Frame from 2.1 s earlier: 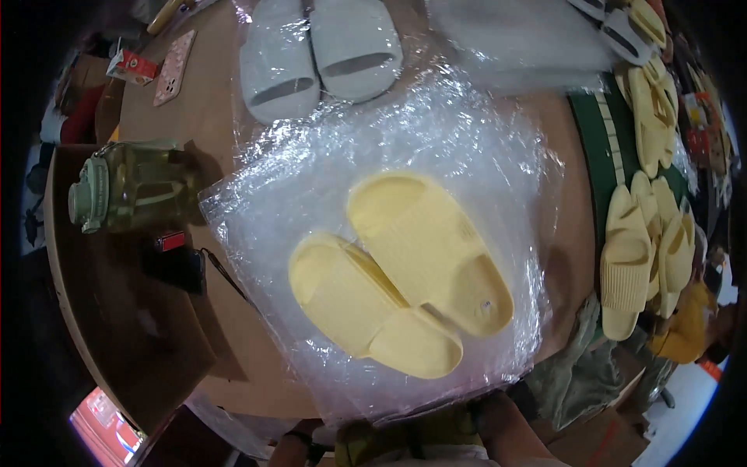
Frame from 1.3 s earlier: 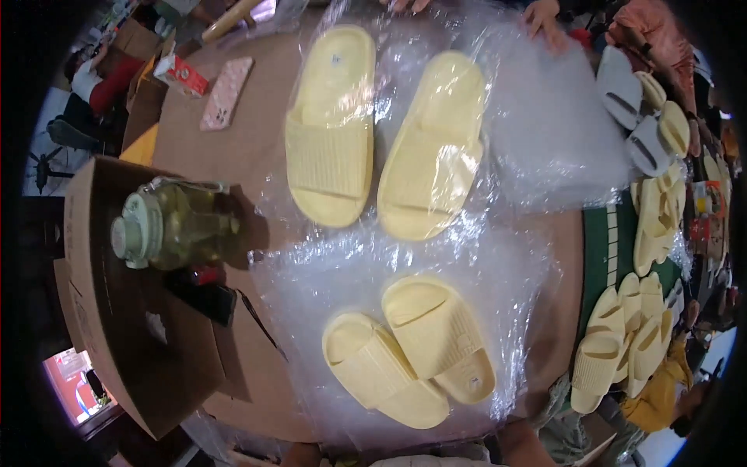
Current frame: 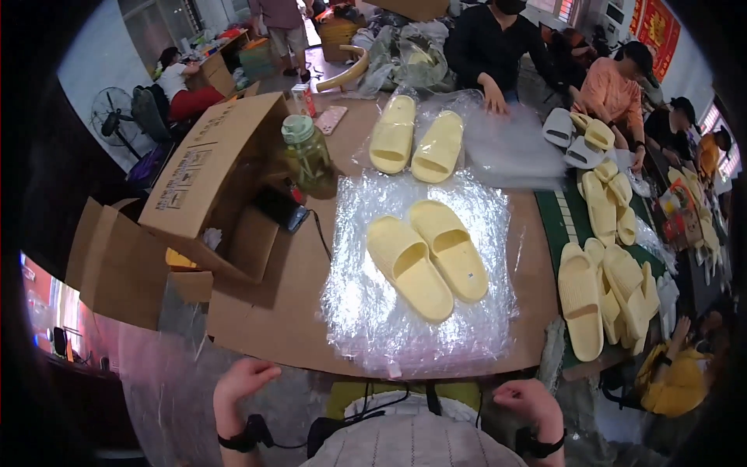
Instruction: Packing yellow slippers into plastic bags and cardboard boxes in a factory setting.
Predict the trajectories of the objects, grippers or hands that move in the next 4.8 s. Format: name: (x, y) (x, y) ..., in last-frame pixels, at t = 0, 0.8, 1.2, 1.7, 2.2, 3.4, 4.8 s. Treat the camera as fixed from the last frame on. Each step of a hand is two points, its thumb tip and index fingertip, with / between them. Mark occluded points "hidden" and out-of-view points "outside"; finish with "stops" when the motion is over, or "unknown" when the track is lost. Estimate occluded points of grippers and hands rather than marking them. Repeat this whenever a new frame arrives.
pair of yellow slippers: (427, 259) (427, 255) (488, 255) (490, 318) (482, 306) (476, 311) (462, 299)
left hand: (279, 374)/(277, 370) (402, 326)/(405, 298) (410, 331)/(408, 295) (416, 320)/(413, 287) (374, 334)/(375, 293) (339, 437)/(346, 417) (376, 334)/(374, 321)
right hand: (497, 401)/(499, 394) (418, 252)/(434, 249) (488, 245)/(497, 254) (501, 329)/(511, 330) (492, 308)/(501, 309) (483, 315)/(492, 317) (475, 413)/(473, 407)

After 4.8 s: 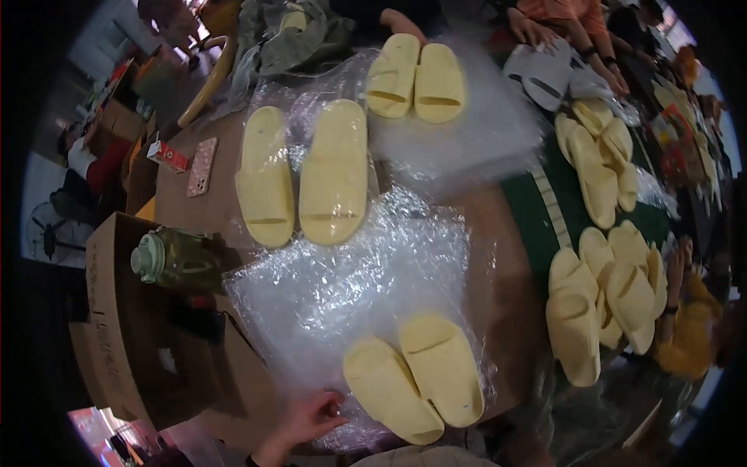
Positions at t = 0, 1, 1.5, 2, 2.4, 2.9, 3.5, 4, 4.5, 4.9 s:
pair of yellow slippers: (416, 378) (416, 378) (416, 378) (416, 378) (416, 378) (416, 378) (416, 378) (416, 378) (421, 357) (424, 379)
left hand: (346, 420)/(340, 402) (352, 409)/(346, 390) (357, 421)/(344, 396) outside outside outside outside/(332, 463) (345, 461)/(349, 448) (374, 395)/(367, 378) (374, 392)/(370, 379)
right hand: (482, 403)/(479, 395) (482, 404)/(484, 391) (444, 429)/(449, 417) (443, 449)/(443, 444) (432, 461)/(419, 460) (431, 462)/(418, 462) (433, 460)/(424, 458) (433, 456)/(434, 450) (411, 355)/(432, 346) (425, 377)/(443, 371)

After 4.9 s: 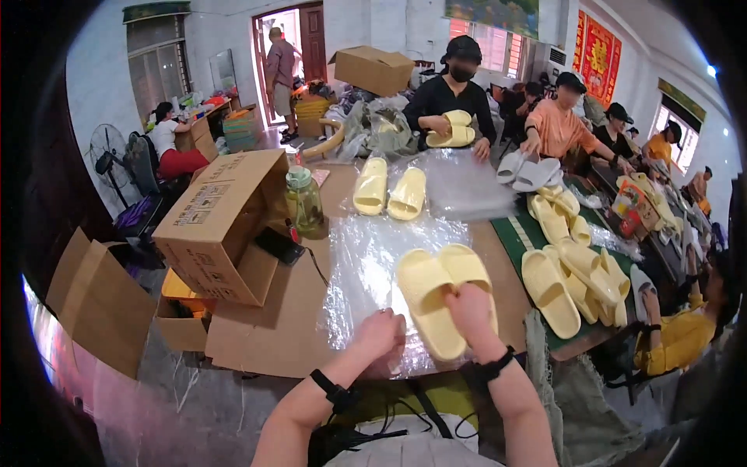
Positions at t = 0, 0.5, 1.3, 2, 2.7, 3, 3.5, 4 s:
pair of yellow slippers: (446, 297) (469, 292) (513, 335) (487, 367) (461, 352) (428, 322) (418, 284) (416, 285)
clear plastic bag: (397, 292) (397, 292) (397, 292) (405, 293) (408, 291) (409, 296) (416, 293) (414, 304)
left hand: (397, 337)/(397, 324) (399, 341)/(395, 334) (388, 342)/(394, 323) (413, 338)/(408, 317) (421, 325)/(426, 317) (435, 331)/(441, 324) (418, 332)/(425, 313) (394, 332)/(383, 288)
right hand: (447, 290)/(458, 299) (469, 290)/(479, 292) (520, 333)/(520, 332) (491, 369)/(498, 367) (446, 350)/(460, 352) (426, 324)/(438, 324) (410, 287)/(424, 270) (427, 327)/(430, 298)

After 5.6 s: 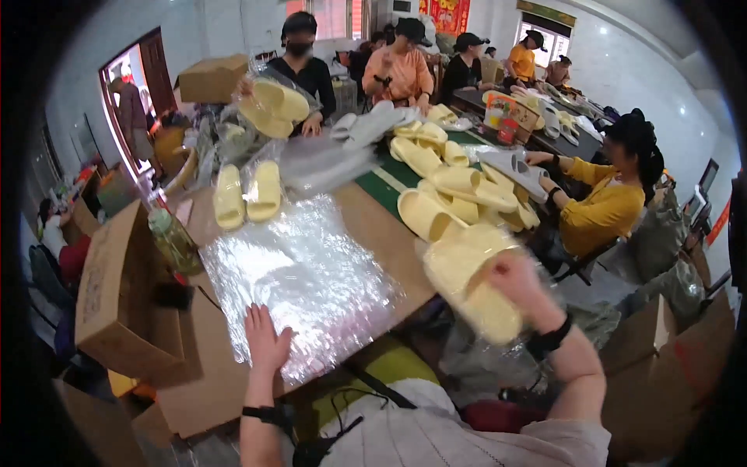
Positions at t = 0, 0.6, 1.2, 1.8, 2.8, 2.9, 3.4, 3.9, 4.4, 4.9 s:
pair of yellow slippers: (481, 280) (506, 331) hidden hidden hidden hidden hidden hidden hidden hidden
pair of yellow slippers: (434, 216) (434, 216) (434, 216) (434, 216) (385, 254) (385, 252) (403, 225) (355, 295) (396, 273) (387, 301)
clear plastic bag: (483, 285) (506, 334) hidden hidden hidden hidden hidden hidden hidden hidden
left hand: (288, 331)/(262, 306) (288, 332)/(262, 307) (290, 332)/(262, 307) (291, 332)/(261, 308) (297, 330)/(265, 307) (298, 330)/(265, 308) (306, 319)/(273, 297) (303, 334)/(268, 307) (311, 345)/(306, 314) (301, 324)/(302, 317)
right hand: (487, 274)/(487, 270) (510, 324)/(520, 324) (450, 330)/(443, 335) (479, 255)/(483, 257) (393, 239)/(400, 228) (395, 245)/(404, 235) (415, 219)/(414, 216) (362, 291)/(372, 286) (405, 270)/(410, 269) (408, 299)/(400, 282)

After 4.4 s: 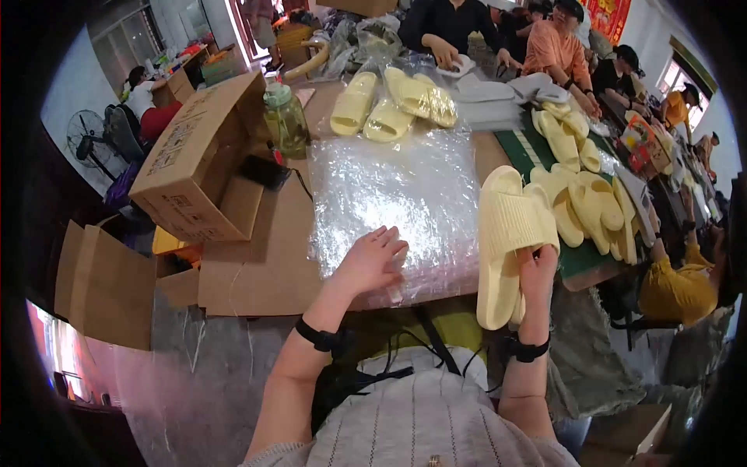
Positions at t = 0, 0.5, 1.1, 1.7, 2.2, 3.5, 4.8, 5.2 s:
pair of yellow slippers: (516, 243) (500, 267) (466, 288) (424, 259) (416, 209) (418, 220) stops
clear plastic bag: (394, 218) (397, 220) (402, 217) (410, 230) (412, 223) (416, 236) stops
left hand: (395, 275)/(405, 242) (398, 251)/(401, 244) (397, 246)/(402, 235) (430, 274)/(444, 256) (402, 273)/(418, 261) (332, 295)/(331, 269) (320, 437)/(325, 420) (289, 331)/(278, 305)
right hand: (521, 244)/(524, 245) (514, 274)/(515, 254) (468, 289)/(478, 291) (429, 267)/(430, 257) (408, 207)/(420, 212) (428, 293)/(427, 257) (387, 382)/(394, 374) (444, 308)/(443, 303)

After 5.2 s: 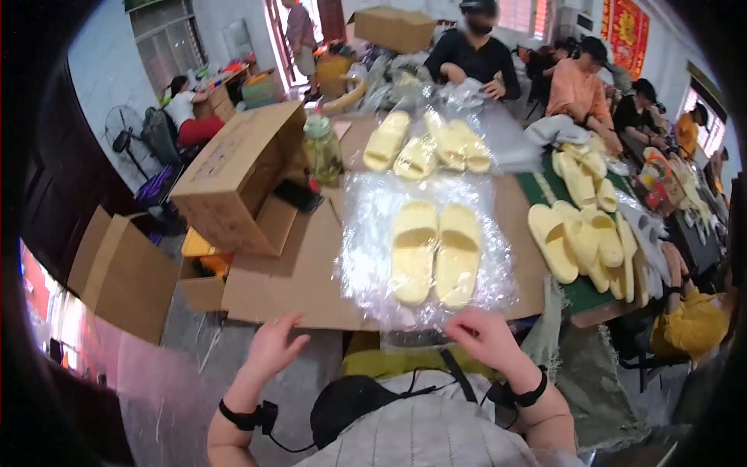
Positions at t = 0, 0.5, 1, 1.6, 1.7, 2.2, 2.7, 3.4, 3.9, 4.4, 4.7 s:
pair of yellow slippers: (435, 253) (437, 251) (485, 255) (457, 253) (487, 259) (625, 352) (562, 390) (556, 387) hidden hidden hidden
clear plastic bag: (432, 264) (437, 257) (484, 259) (459, 262) (488, 265) (624, 345) (565, 387) (557, 384) hidden hidden hidden
yellow slipper: (552, 243) (552, 243) (552, 243) (552, 243) (552, 243) (552, 243) (552, 243) (552, 243) (552, 243) (512, 246) (470, 252)
yellow slipper: hidden hidden hidden hidden hidden (585, 246) (585, 246) (585, 246) (585, 246) (555, 243) (526, 262)
left hand: (306, 339)/(299, 315) (397, 260)/(382, 235) (394, 268)/(384, 242) (396, 282)/(389, 257) (398, 281)/(391, 255) unknown
right hand: (452, 331)/(452, 328) (435, 269)/(444, 253) (481, 256)/(488, 257) (449, 258)/(455, 256) (483, 257)/(489, 256) (629, 353)/(632, 355) (563, 383)/(568, 387) (551, 384)/(555, 385) (592, 268)/(605, 259) (499, 244)/(509, 246) (474, 271)/(479, 259)

